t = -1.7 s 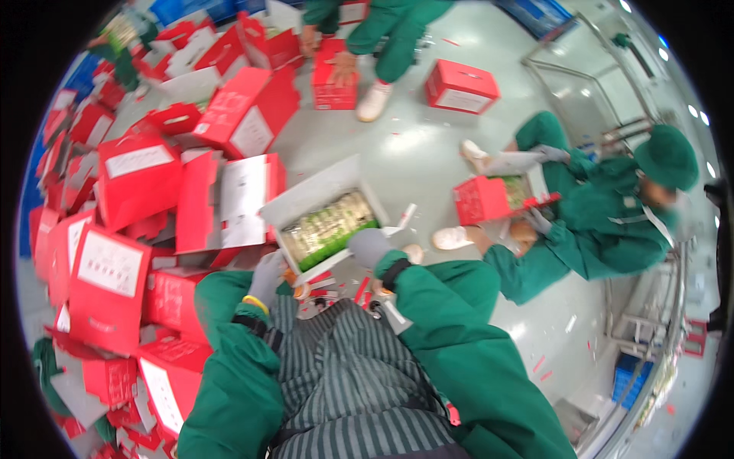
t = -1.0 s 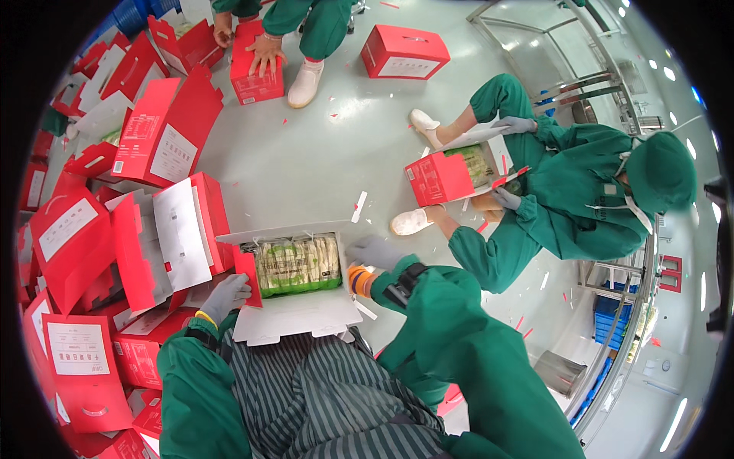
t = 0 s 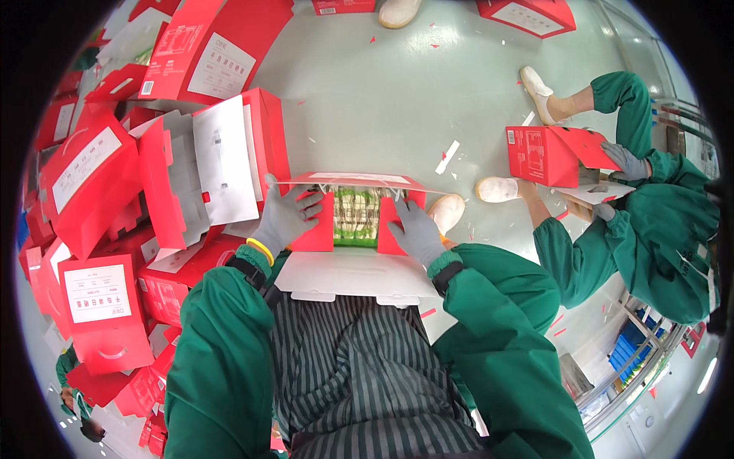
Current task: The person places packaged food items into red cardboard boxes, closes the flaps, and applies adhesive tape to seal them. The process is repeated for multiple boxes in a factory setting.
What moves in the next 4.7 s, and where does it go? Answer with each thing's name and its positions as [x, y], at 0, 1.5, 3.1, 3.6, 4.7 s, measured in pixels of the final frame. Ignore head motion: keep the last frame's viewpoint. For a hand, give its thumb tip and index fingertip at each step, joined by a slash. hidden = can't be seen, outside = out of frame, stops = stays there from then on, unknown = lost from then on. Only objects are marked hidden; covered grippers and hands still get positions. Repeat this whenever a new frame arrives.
red gift box with packaged noodles: [354, 227] [356, 223] [364, 184] stops
left hand: [268, 171]/[312, 183] [300, 223]/[285, 219] [314, 194]/[300, 194] [326, 192]/[298, 195] [340, 192]/[294, 202]
right hand: [391, 224]/[397, 192] [411, 225]/[428, 225] [408, 195]/[430, 193] [380, 204]/[382, 174] [363, 206]/[362, 175]

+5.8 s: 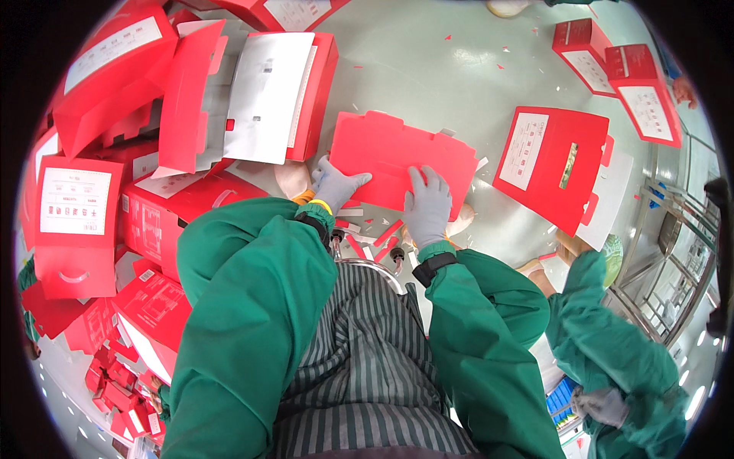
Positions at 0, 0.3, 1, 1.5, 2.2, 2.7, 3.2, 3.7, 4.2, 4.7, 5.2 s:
left hand: [370, 176]/[321, 158] [366, 178]/[323, 160] [357, 166]/[323, 153] [365, 168]/[330, 149] [363, 161]/[330, 148] [362, 144]/[334, 132] [363, 145]/[335, 132] [361, 145]/[335, 132] [361, 140]/[338, 124] [361, 130]/[353, 116] [361, 127]/[360, 120]
right hand: [408, 194]/[420, 168] [391, 190]/[397, 165] [380, 178]/[384, 168] [386, 183]/[392, 163] [396, 117]/[407, 129] [382, 133]/[386, 118] [376, 132]/[381, 113] [365, 135]/[373, 115] [391, 140]/[402, 125] [385, 137]/[389, 126] [381, 133]/[387, 125]

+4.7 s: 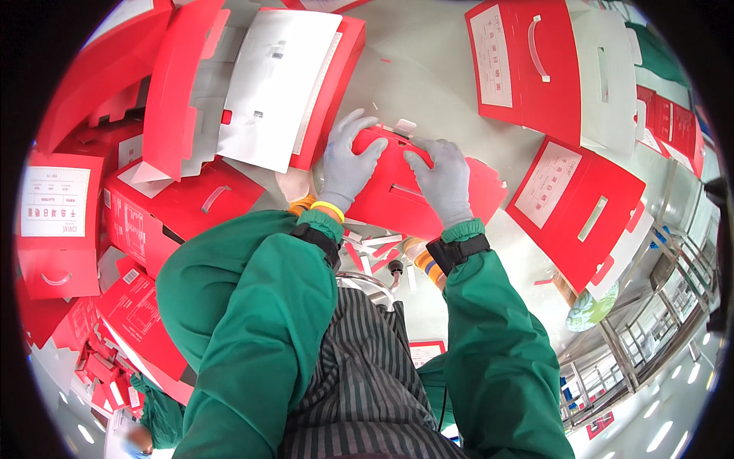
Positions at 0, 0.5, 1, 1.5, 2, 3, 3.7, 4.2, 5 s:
red gift box with packaged noodles: [420, 184] [418, 187] [419, 187] [419, 186] [419, 192] [410, 213] stops
left hand: [381, 142]/[374, 122] [381, 138]/[382, 128] [383, 136]/[382, 128] [387, 136]/[381, 131] [390, 162]/[377, 143] [380, 166]/[369, 154] stops
right hand: [408, 154]/[415, 141] [404, 150]/[413, 140] [407, 146]/[420, 142] [398, 141]/[410, 141] [400, 157]/[404, 154] [453, 196]/[462, 169] [437, 198]/[450, 184] [442, 195]/[446, 182] [464, 204]/[470, 194]

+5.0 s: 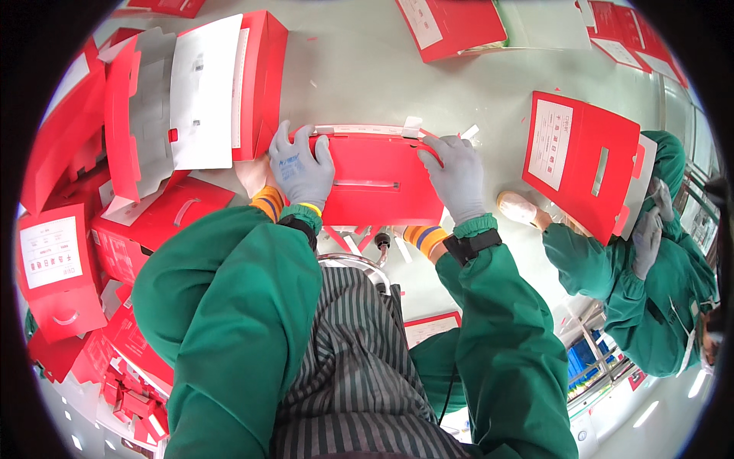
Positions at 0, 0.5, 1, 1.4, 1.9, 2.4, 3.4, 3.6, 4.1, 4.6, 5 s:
red gift box with packaged noodles: [369, 177] [371, 177] [361, 188] [360, 182] [351, 171] stops
left hand: [323, 139]/[309, 128] [322, 140]/[309, 130] [341, 132]/[328, 118] [314, 165]/[279, 156] [307, 147]/[280, 146] [325, 158]/[324, 166] [329, 161]/[318, 166] [327, 160]/[320, 164] [317, 157]/[317, 172] [315, 161]/[305, 162] [316, 160]/[314, 168]
right hand: [425, 153]/[429, 142] [429, 140]/[434, 134] [423, 174]/[431, 166] [366, 151]/[376, 134] [367, 136]/[375, 114] [368, 126]/[376, 113] [369, 136]/[374, 119] [435, 138]/[435, 126] [416, 176]/[418, 165] [423, 170]/[414, 168] [415, 165]/[415, 159]

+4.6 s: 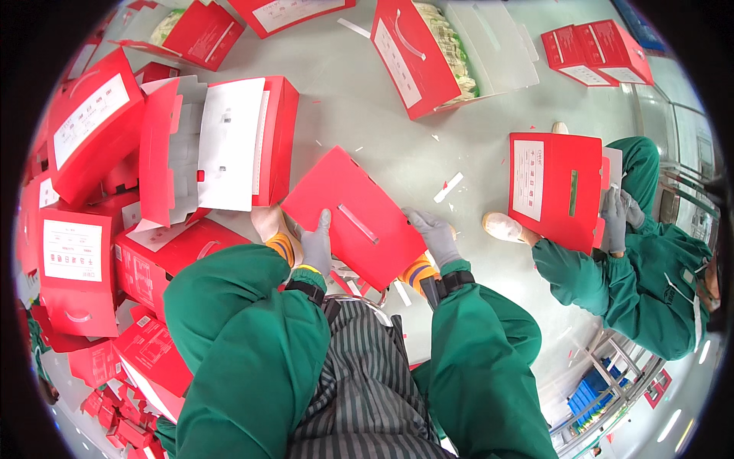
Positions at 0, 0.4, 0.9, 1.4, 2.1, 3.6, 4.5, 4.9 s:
red gift box with packaged noodles: [354, 218] [354, 219] [355, 218] [353, 218] [358, 213] [354, 218] [401, 227] outside
left hand: [321, 210]/[312, 212] [323, 208]/[321, 216] [326, 209]/[321, 218] [325, 209]/[311, 212] [262, 187]/[271, 178] [271, 160]/[290, 161] [252, 171]/[267, 173] [294, 260]/[285, 242]
right hand: [414, 215]/[406, 213] [407, 211]/[407, 207] [413, 219]/[411, 212] [388, 239]/[399, 211] [347, 214]/[359, 203] [352, 218]/[352, 208] [377, 199]/[371, 205] outside

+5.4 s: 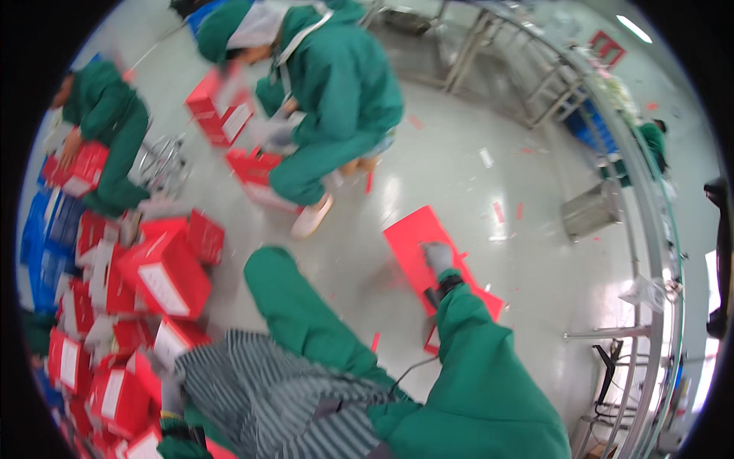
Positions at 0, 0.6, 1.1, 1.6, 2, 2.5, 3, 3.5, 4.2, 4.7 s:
red gift box with packaged noodles: [436, 264] [420, 261] [416, 284] stops
open red box with packaged noodles: [189, 233] [189, 233] [189, 233] [189, 233] [189, 233] [189, 233] [182, 230] [198, 234] [214, 240] [168, 244]
empty red box with white label: [166, 273] [166, 273] [166, 273] [166, 273] [166, 273] [142, 281] [152, 294] stops
left hand: [183, 372]/[186, 363] [160, 381]/[163, 373] [130, 402]/[132, 392] [186, 363]/[189, 364] [166, 301]/[148, 296] [166, 303]/[158, 286] [156, 333]/[153, 332] [160, 276]/[170, 278] [172, 255]/[180, 261] [188, 283]/[187, 281]
right hand: [423, 240]/[423, 248] [395, 236]/[397, 230] [234, 351]/[244, 348] [255, 248]/[257, 239] [219, 229]/[224, 218] [204, 225]/[211, 217] [203, 245]/[213, 236] [232, 211]/[239, 208] [243, 233]/[253, 238] [168, 211]/[167, 207]

